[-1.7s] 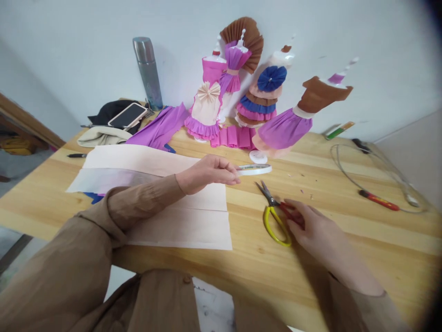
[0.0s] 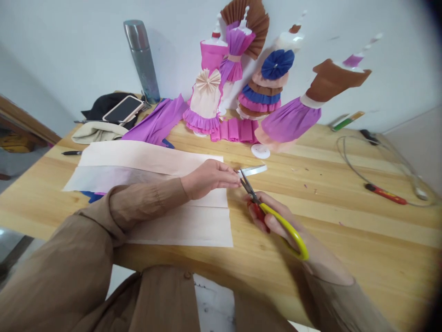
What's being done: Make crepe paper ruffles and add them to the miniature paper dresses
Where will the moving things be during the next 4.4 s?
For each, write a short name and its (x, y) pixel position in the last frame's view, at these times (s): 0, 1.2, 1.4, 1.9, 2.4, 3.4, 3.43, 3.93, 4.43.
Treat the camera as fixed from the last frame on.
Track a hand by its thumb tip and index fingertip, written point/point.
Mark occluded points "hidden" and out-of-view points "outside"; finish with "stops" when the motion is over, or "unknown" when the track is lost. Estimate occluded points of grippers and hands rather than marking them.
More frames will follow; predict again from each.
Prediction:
scissors with yellow and red handles: (268, 212) (260, 230) (270, 222) (278, 219) stops
thin white tape roll: (253, 171) (237, 160) (243, 160) (257, 174) (250, 181) (247, 173) (247, 172) (249, 181) (249, 181)
left hand: (246, 183)/(240, 181) (241, 171)/(232, 171) (242, 174)/(234, 173) (245, 191)/(237, 189) (240, 191)/(234, 189) (235, 184)/(238, 188) (234, 183)/(237, 187) (225, 123)/(223, 124) outside
right hand: (264, 216)/(248, 210) (245, 235)/(242, 219) (265, 226)/(254, 200) (286, 188)/(274, 171) (267, 188)/(259, 191) (243, 181)/(245, 191) (243, 180)/(245, 190) (265, 128)/(264, 141) (237, 57)/(237, 64)

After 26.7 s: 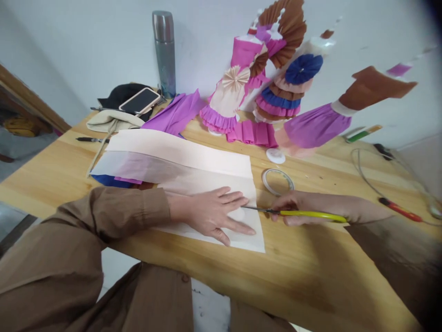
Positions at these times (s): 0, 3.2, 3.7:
scissors with yellow and red handles: (290, 213) (290, 215) (294, 224)
left hand: (229, 251)/(253, 232) (227, 219)/(245, 202) (226, 240)/(242, 212)
right hand: (279, 224)/(279, 224) (275, 225)/(276, 228) (274, 232)/(283, 233)

